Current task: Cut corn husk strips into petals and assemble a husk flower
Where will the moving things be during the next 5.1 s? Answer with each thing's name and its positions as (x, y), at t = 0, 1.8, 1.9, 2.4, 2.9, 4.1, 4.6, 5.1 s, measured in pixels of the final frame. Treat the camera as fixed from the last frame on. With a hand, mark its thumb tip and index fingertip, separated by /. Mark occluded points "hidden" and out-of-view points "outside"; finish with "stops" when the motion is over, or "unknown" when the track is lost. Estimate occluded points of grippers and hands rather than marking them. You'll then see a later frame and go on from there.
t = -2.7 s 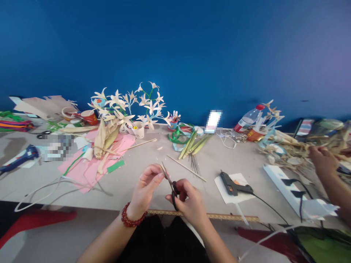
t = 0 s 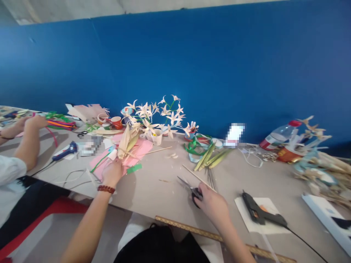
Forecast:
black-handled scissors: (192, 191) (200, 186) stops
wide corn husk piece: (120, 161) (143, 167) (137, 167) (163, 180) (180, 187) (192, 177) (189, 186) (187, 184)
left hand: (123, 165)/(122, 166) (145, 174)/(144, 177) (139, 172)/(138, 173) (163, 193)/(163, 196) (178, 192)/(176, 198) (186, 197)/(185, 192) (181, 192)/(181, 188) (181, 192)/(182, 182)
right hand: (197, 197)/(200, 194) (179, 203)/(181, 187) (164, 207)/(172, 184) (167, 189)/(167, 190) (185, 189)/(186, 193) (189, 193)/(186, 198) (194, 190)/(195, 198) (219, 209)/(217, 215)

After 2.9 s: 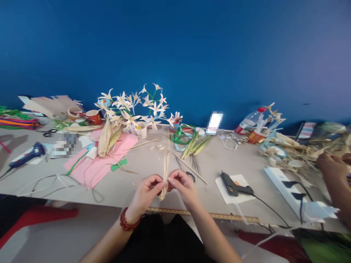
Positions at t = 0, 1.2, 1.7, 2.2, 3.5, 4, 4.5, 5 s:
wide corn husk piece: (165, 177) (176, 166) (174, 175) (172, 173) (177, 172) (177, 173) (176, 172) (133, 178)
left hand: (165, 182)/(163, 187) (173, 185)/(171, 180) (167, 181)/(167, 177) (168, 181)/(168, 171) (171, 182)/(171, 172) (170, 184)/(171, 174) (166, 188)/(171, 178) (130, 183)/(131, 174)
right hand: (171, 178)/(172, 181) (175, 181)/(173, 186) (179, 178)/(181, 185) (202, 191)/(200, 196) (175, 184)/(179, 187) (175, 185)/(177, 188) (173, 187)/(177, 193) (225, 174)/(227, 176)

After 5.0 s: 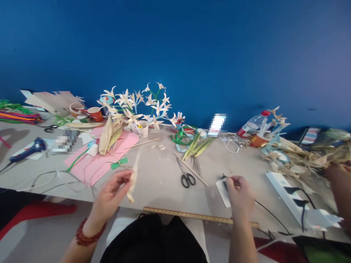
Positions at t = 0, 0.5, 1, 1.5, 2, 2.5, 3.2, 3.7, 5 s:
wide corn husk piece: (134, 178) (124, 153) (125, 157) stops
narrow corn husk strip: (226, 179) (192, 174) (192, 178) (198, 184) (202, 199) (198, 207) (200, 199) (199, 191) (183, 166)
left hand: (131, 183)/(132, 173) (135, 158)/(138, 155) (177, 183)/(174, 187) (173, 183)/(174, 184) (171, 182)/(173, 177) (166, 178)/(169, 178) (168, 184)/(169, 189) (166, 183)/(166, 188) (170, 183)/(170, 185)
right hand: (227, 177)/(228, 179) (186, 178)/(187, 184) (181, 182)/(181, 186) (179, 182)/(179, 186) (180, 183)/(180, 187) (180, 184)/(179, 188) (183, 182)/(181, 185) (182, 180)/(180, 183) (195, 171)/(194, 172)

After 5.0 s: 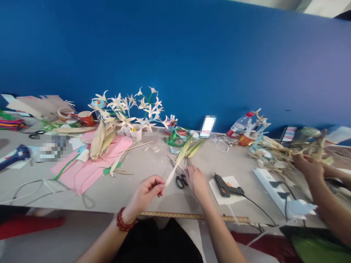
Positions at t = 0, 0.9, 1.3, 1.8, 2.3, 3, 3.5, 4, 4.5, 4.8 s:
narrow corn husk strip: (175, 167) (177, 162) (180, 166) (175, 169) (163, 173) (207, 204) (167, 189) (176, 189) (169, 181) (167, 192)
wooden stick: (184, 171) (181, 168) (174, 186) (174, 191) (175, 198) (175, 194) (173, 198) (189, 200) (173, 200) (177, 201)
left hand: (163, 184)/(163, 186) (166, 181)/(165, 181) (168, 185)/(167, 184) (168, 184)/(167, 188) (166, 186)/(164, 190) (167, 183)/(165, 188) (164, 187)/(161, 192) (159, 187)/(157, 190) (165, 189)/(164, 192) (161, 189)/(160, 192)
right hand: (188, 171)/(187, 172) (183, 173)/(182, 175) (172, 184)/(172, 198) (170, 185)/(170, 199) (174, 188)/(178, 207) (169, 189)/(166, 196) (171, 186)/(172, 204) (189, 186)/(190, 206) (170, 190)/(173, 209) (175, 190)/(179, 210)

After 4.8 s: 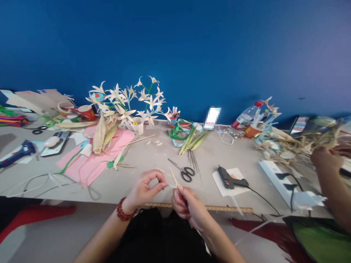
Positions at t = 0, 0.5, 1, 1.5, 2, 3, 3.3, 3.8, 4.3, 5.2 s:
narrow corn husk strip: (171, 186) (170, 184) (180, 186) (183, 200) (181, 172) (183, 178) (175, 183) (176, 181) (177, 177) (170, 189)
wooden stick: (182, 194) (178, 194) (199, 198) (199, 198) (191, 179) (180, 190) (180, 192) (198, 197) (178, 192) (182, 185)
left hand: (165, 182)/(163, 186) (167, 184)/(165, 188) (159, 183)/(157, 185) (166, 188)/(163, 189) (178, 183)/(175, 182) (172, 183)/(174, 187) (172, 186)/(175, 188) (164, 183)/(164, 186) (169, 183)/(169, 187) (169, 188)/(170, 189)
right hand: (179, 183)/(183, 203) (177, 184)/(180, 203) (197, 184)/(202, 207) (191, 187)/(192, 183) (182, 171)/(184, 177) (175, 182)/(179, 198) (176, 182)/(181, 202) (200, 181)/(203, 203) (174, 181)/(178, 201) (171, 189)/(173, 192)

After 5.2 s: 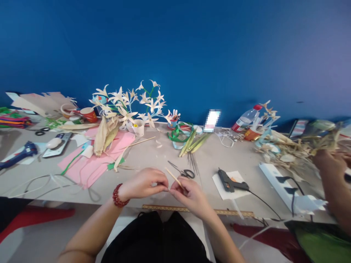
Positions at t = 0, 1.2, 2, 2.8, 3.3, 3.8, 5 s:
narrow corn husk strip: (169, 191) (180, 176) (178, 191) (174, 186) (183, 178) (173, 175) (148, 164)
wooden stick: (182, 186) (178, 193) (191, 204) (176, 196) (207, 193) (189, 162) (189, 162)
left hand: (168, 189)/(169, 190) (170, 186)/(172, 189) (165, 189)/(166, 193) (167, 189)/(169, 192) (158, 181)/(159, 184) (167, 176)/(166, 180) (150, 168)/(148, 169)
right hand: (170, 190)/(172, 194) (176, 186)/(172, 200) (189, 188)/(197, 209) (173, 187)/(177, 207) (207, 175)/(205, 196) (180, 176)/(177, 164) (190, 180)/(189, 178)

